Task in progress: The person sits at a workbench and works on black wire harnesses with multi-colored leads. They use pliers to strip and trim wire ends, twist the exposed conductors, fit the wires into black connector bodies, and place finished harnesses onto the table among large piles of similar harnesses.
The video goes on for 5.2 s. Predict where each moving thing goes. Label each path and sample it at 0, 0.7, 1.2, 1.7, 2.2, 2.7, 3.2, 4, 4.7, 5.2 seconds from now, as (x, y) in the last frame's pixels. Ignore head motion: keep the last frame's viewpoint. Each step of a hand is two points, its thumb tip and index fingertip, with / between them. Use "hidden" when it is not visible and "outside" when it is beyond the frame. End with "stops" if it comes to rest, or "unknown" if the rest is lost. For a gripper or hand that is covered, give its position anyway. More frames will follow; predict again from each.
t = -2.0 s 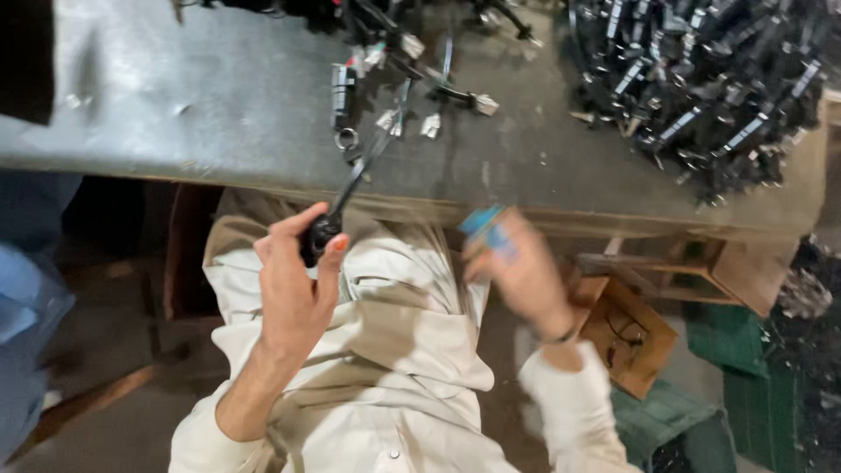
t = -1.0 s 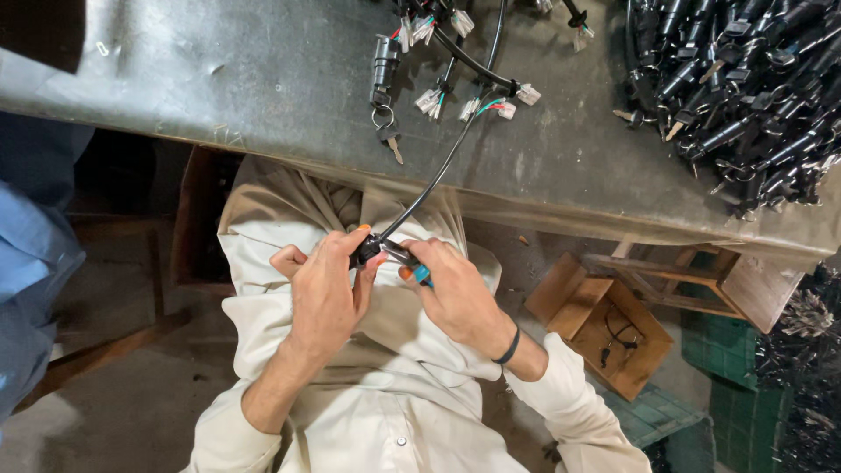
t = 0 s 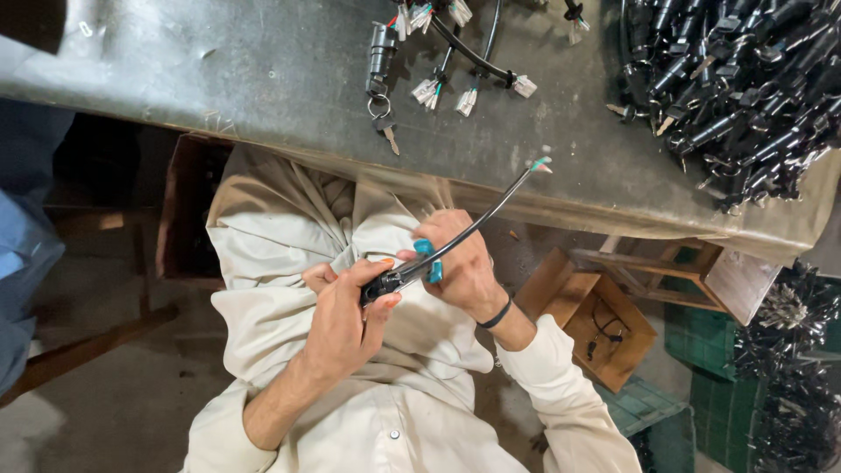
blue-handled pliers: (426, 261) (410, 272) (411, 275) (410, 273) (409, 276) (410, 277) (428, 272) (405, 266) (418, 277) (430, 274)
black key-switch wire harness: (444, 250) (413, 217) (411, 215) (411, 213) (409, 213) (414, 218) (441, 261) (403, 211) (424, 236) (442, 251)
left hand: (394, 296)/(383, 269) (377, 264)/(363, 244) (378, 266)/(364, 243) (381, 261)/(365, 239) (376, 259)/(365, 241) (381, 268)/(369, 246) (394, 307)/(385, 280) (381, 260)/(360, 237) (386, 283)/(375, 254) (397, 307)/(385, 276)
right hand: (408, 255)/(416, 241) (400, 285)/(403, 257) (397, 288)/(402, 274) (404, 283)/(407, 257) (402, 287)/(405, 265) (402, 286)/(403, 261) (403, 250)/(421, 256) (404, 277)/(408, 258) (414, 271)/(407, 246) (412, 257)/(425, 263)

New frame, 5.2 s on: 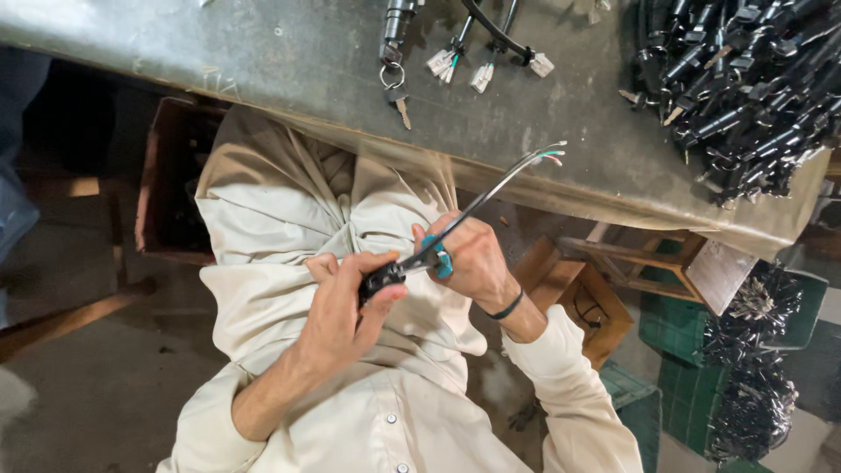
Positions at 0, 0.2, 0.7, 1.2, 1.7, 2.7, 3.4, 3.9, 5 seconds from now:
blue-handled pliers: (434, 256) (414, 251) (513, 156) (615, 58) (623, 49) stops
black key-switch wire harness: (447, 233) (399, 209) (636, 93) hidden hidden hidden hidden hidden hidden
black key-switch wire harness: (397, 22) (397, 22) (397, 22) (406, 19) (416, 16) (359, 169) (482, 258) (470, 265) (457, 300)
left hand: (398, 289)/(386, 256) (380, 253)/(365, 230) (588, 150)/(611, 86) (448, 47)/(461, 20) (411, 54)/(397, 38) (389, 227)/(404, 216) (413, 235)/(411, 213) (394, 266)/(403, 266) (408, 289)/(398, 269)
right hand: (413, 237)/(427, 244) (418, 259)/(417, 236) (528, 152)/(553, 126) (534, 108)/(577, 83) (541, 114)/(575, 96) (406, 306)/(429, 320) (442, 274)/(460, 248) (443, 271)/(436, 260) (436, 302)/(433, 289)

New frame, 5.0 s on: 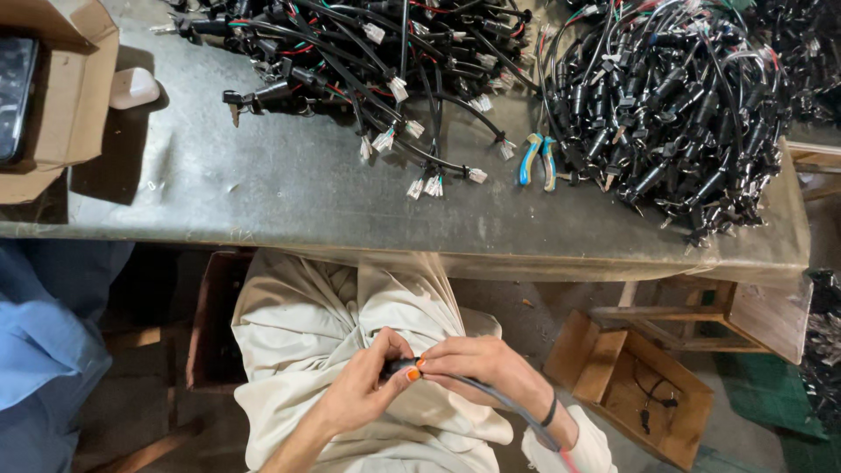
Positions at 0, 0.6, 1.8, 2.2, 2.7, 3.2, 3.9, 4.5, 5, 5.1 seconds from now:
blue-handled pliers: (539, 150) (539, 150) (522, 193) (521, 227) (414, 334) (414, 323) (422, 346) (419, 356) stops
black key-switch wire harness: (453, 376) (459, 319) (367, 247) (364, 243) (400, 257) (414, 297) (411, 303) (410, 303) (416, 310) (418, 314)
left hand: (412, 375)/(402, 358) (416, 335)/(432, 311) (356, 303)/(336, 280) (355, 303)/(333, 279) (379, 300)/(366, 276) (383, 341)/(374, 319) (395, 342)/(375, 322) (388, 342)/(371, 322) (393, 352)/(378, 328) (394, 356)/(380, 333)
right hand: (436, 381)/(429, 368) (433, 343)/(426, 333) (524, 200)/(536, 205) (520, 240)/(533, 240) (419, 370)/(411, 337) (415, 324)/(421, 303) (418, 358)/(416, 333) (411, 366)/(414, 344) stops

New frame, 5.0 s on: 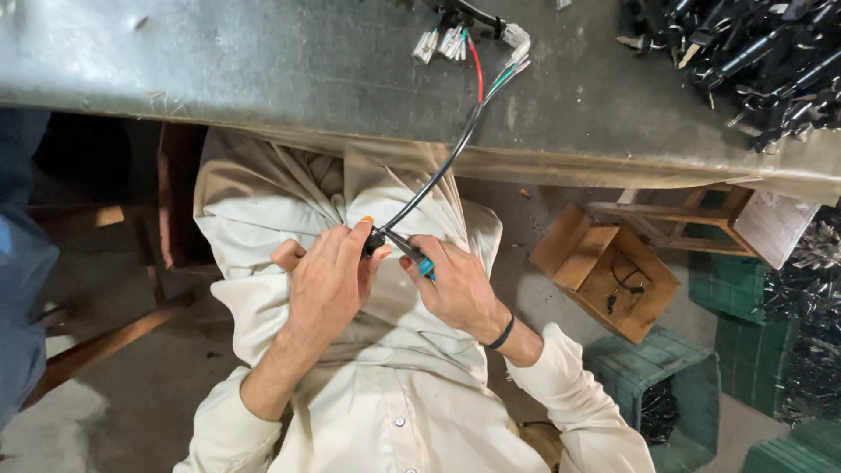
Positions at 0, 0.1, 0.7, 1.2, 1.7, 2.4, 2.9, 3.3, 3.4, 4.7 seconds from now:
blue-handled pliers: (415, 258) (418, 257) (418, 255) (498, 146) (597, 13) (602, 7) stops
black key-switch wire harness: (414, 202) (416, 208) (414, 214) outside hidden hidden hidden hidden hidden hidden
black key-switch wire harness: hidden hidden hidden hidden outside outside (424, 201) (327, 154) (353, 147) (480, 223)
left hand: (385, 249)/(368, 222) (386, 255)/(370, 229) (391, 262)/(372, 239) (628, 72)/outside outside (295, 1)/outside (322, 208)/(346, 177) (381, 202)/(386, 195) (390, 215)/(401, 198) (418, 251)/(426, 238)
right hand: (407, 265)/(411, 240) (406, 262)/(409, 236) (420, 265)/(422, 240) (546, 107)/(580, 73) (546, 65)/(597, 21) (559, 94)/(607, 71) (524, 205)/(517, 189) (396, 278)/(419, 276) (419, 261)/(443, 262) (447, 236)/(446, 225)

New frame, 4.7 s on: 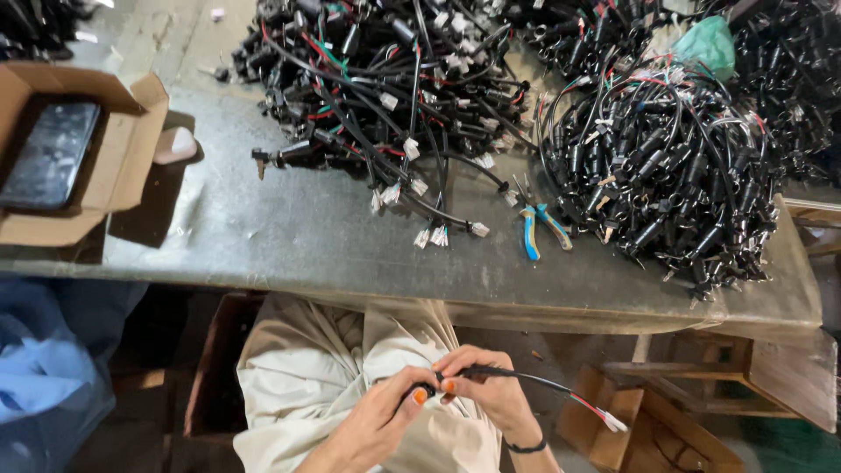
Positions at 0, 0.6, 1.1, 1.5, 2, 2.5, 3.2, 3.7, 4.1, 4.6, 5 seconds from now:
blue-handled pliers: (536, 219) (536, 219) (536, 219) (536, 219) (536, 219) (537, 238) (442, 338) (418, 380) (412, 371) (413, 386) (416, 389)
black key-switch wire harness: (473, 372) (470, 401) (456, 428) (466, 369) (436, 365) (400, 308) (386, 288) (403, 313) (412, 340) stops
left hand: (422, 398)/(429, 386) (422, 418)/(425, 406) (424, 424)/(419, 405) (424, 392)/(437, 388) (404, 392)/(422, 352) (382, 352)/(364, 323) (363, 336)/(348, 309) (376, 359)/(367, 335) (382, 383)/(373, 364) stops
right hand: (447, 385)/(446, 376) (443, 412)/(444, 398) (440, 433)/(433, 417) (437, 399)/(431, 394) (428, 378)/(424, 372) (532, 261)/(548, 259) (443, 399)/(428, 353) (418, 425)/(411, 367) (418, 383)/(416, 355) (412, 396)/(405, 370) (410, 401)/(413, 378)

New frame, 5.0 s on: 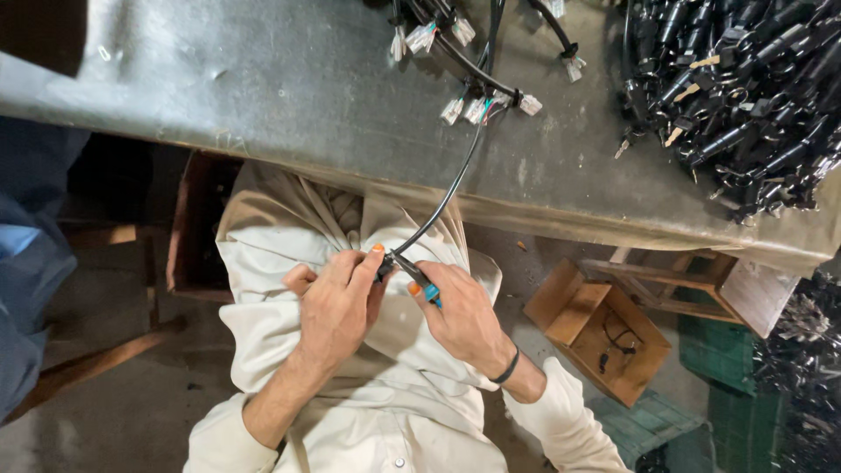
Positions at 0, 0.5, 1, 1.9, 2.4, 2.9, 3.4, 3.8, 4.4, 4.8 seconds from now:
blue-handled pliers: (420, 280) (442, 284) (428, 286) (610, 72) stops
black key-switch wire harness: (426, 226) (456, 278) (423, 231) hidden hidden hidden hidden hidden hidden hidden
black key-switch wire harness: hidden hidden hidden hidden outside (471, 86) (456, 305) (457, 309) (360, 233) (390, 241)
left hand: (390, 272)/(377, 246) (415, 326)/(403, 296) (399, 282)/(384, 260) outside outside (406, 134)/(440, 127) (439, 320)/(425, 309) (402, 332)/(417, 314) (393, 259)/(393, 259) (382, 239)/(409, 224)
right hand: (414, 292)/(419, 269) (431, 279)/(434, 260) (428, 300)/(427, 271) (563, 113)/(609, 93) (559, 111)/(604, 91) (513, 208)/(565, 186) (491, 302)/(490, 287) (560, 288)/(566, 278) (417, 335)/(420, 336) (449, 330)/(467, 336)

